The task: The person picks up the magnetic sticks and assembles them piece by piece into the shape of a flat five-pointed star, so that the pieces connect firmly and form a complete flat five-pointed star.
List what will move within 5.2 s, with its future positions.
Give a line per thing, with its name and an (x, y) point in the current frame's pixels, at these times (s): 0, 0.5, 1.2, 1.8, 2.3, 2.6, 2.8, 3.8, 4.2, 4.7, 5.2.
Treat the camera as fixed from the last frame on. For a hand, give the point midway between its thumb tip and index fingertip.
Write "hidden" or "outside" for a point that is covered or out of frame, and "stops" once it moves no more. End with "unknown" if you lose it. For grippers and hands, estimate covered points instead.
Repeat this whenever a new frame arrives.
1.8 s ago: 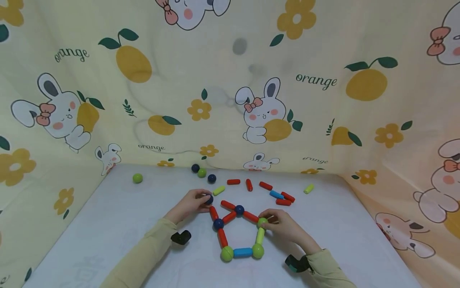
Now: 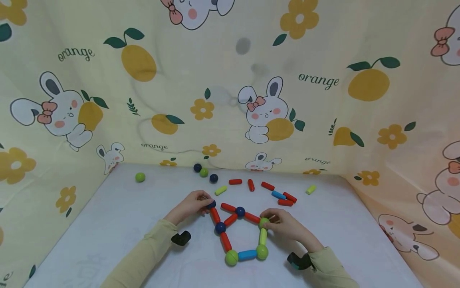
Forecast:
magnetic stick-and-ball frame: (242, 235) (242, 234) (242, 235) (241, 234) (241, 234) (238, 234) (228, 232) (198, 215) stops
dark blue magnetic ball: (211, 204) (212, 204) (215, 204) (216, 204) (216, 204) (213, 205) (210, 199) (200, 183) stops
lime green magnetic stick: (221, 190) (221, 190) (221, 190) (221, 190) (221, 190) (221, 190) (221, 190) (221, 190) (221, 192) (222, 193) (223, 200)
left hand: (217, 200) (217, 199) (219, 198) (218, 205) (225, 220) (223, 222) (213, 218) (190, 197) stops
right hand: (264, 220) (246, 200) (232, 205) (246, 205) (267, 218) (264, 221) (254, 224) (227, 189) (225, 192) (226, 193) (228, 199)

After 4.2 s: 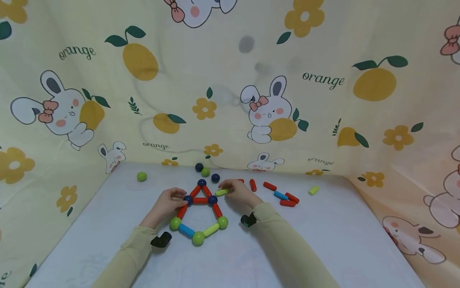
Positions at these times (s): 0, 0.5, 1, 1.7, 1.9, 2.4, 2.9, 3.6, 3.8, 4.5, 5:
red magnetic stick: (241, 181) (241, 181) (241, 181) (237, 181) (237, 182) (234, 186) (238, 189) (234, 214) stops
right hand: (226, 192) (228, 193) (229, 199) (242, 182) (242, 181) (239, 185) (242, 189) (236, 214) (235, 214) (240, 212) (230, 231)

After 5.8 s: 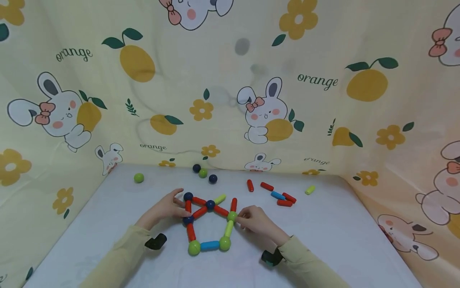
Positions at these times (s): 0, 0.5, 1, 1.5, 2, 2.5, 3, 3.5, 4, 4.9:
magnetic stick-and-ball frame: (209, 223) (218, 227) (227, 229) (238, 229) stops
dark blue magnetic ball: (188, 197) (187, 210) (193, 227) (205, 240) stops
lime green magnetic stick: (220, 199) (218, 199) (218, 204) (220, 208) stops
dark blue magnetic ball: (213, 179) (213, 179) (213, 179) (213, 179) (213, 179) (213, 178) (218, 188) (223, 195) (220, 197) (219, 198)
left hand: (191, 201) (193, 211) (194, 223) (205, 229) (213, 184) (220, 178) (224, 186) (228, 192) (223, 198) (224, 199)
right hand: (239, 219) (244, 209) (255, 217) (264, 217) stops

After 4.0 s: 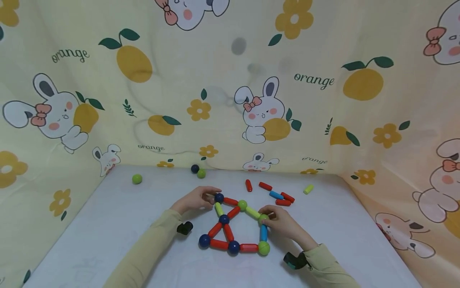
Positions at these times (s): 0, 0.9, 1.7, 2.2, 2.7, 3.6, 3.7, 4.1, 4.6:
magnetic stick-and-ball frame: (237, 228) (237, 228) (236, 229) (231, 224) (220, 220) (217, 216) stops
dark blue magnetic ball: (205, 240) (205, 240) (203, 248) (197, 232) (188, 211) (188, 202) stops
lime green magnetic stick: (219, 209) (219, 209) (218, 211) (218, 205) (220, 197) stops
dark blue magnetic ball: (218, 198) (218, 198) (215, 201) (218, 195) (224, 188) stops
red magnetic stick: (283, 202) (283, 202) (283, 202) (283, 202) (283, 202) (282, 202) (281, 202) (258, 207) (249, 209)
left hand: (221, 199) (223, 200) (213, 226) (207, 227) (194, 206) (193, 197) stops
right hand: (264, 216) (264, 216) (260, 216) (258, 217) (251, 223) (283, 202) (282, 203) (260, 207) (251, 207)

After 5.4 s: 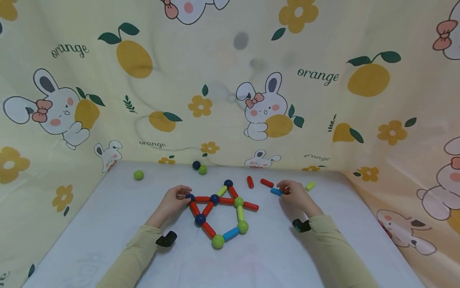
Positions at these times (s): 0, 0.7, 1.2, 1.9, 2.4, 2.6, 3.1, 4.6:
magnetic stick-and-ball frame: (218, 212) (219, 212) (218, 212) (218, 212) (218, 212) (218, 212) (220, 212) (227, 225)
dark blue magnetic ball: (190, 198) (191, 198) (190, 198) (190, 198) (190, 199) (190, 199) (189, 203) (235, 263)
lime green magnetic stick: (222, 191) (222, 191) (222, 191) (222, 191) (222, 191) (222, 191) (219, 191) (204, 230)
red magnetic stick: (234, 192) (234, 192) (234, 192) (234, 192) (234, 192) (234, 192) (231, 191) (201, 219)
dark blue magnetic ball: (229, 184) (229, 184) (229, 184) (229, 184) (229, 184) (229, 184) (224, 183) (191, 230)
red magnetic stick: (251, 206) (251, 206) (251, 206) (251, 206) (251, 206) (251, 206) (250, 202) (208, 198)
light blue magnetic stick: (276, 192) (273, 197) (264, 212) (254, 221) (253, 222) (254, 221) (256, 216) (222, 192)
left hand: (195, 194) (195, 194) (195, 194) (195, 194) (195, 191) (195, 189) (195, 193) (223, 235)
right hand: (283, 191) (278, 198) (266, 213) (258, 222) (260, 223) (257, 232) (254, 229) (254, 202)

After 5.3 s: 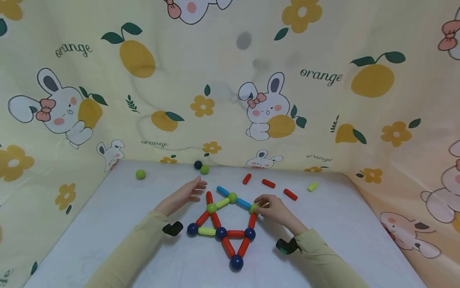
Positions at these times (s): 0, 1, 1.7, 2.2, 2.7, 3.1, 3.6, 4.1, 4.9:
dark blue magnetic ball: (236, 262) (249, 260) stops
lime green magnetic ball: (205, 170) (205, 170) (205, 170) (204, 171) (203, 173) (203, 178) (205, 189) stops
left hand: (209, 181) (205, 159) (207, 159) (207, 162) (211, 171) (210, 176) (210, 187) stops
right hand: (258, 206) (259, 202) (259, 203) (259, 203) (259, 203) (258, 203) (258, 203) (259, 203) (237, 184)

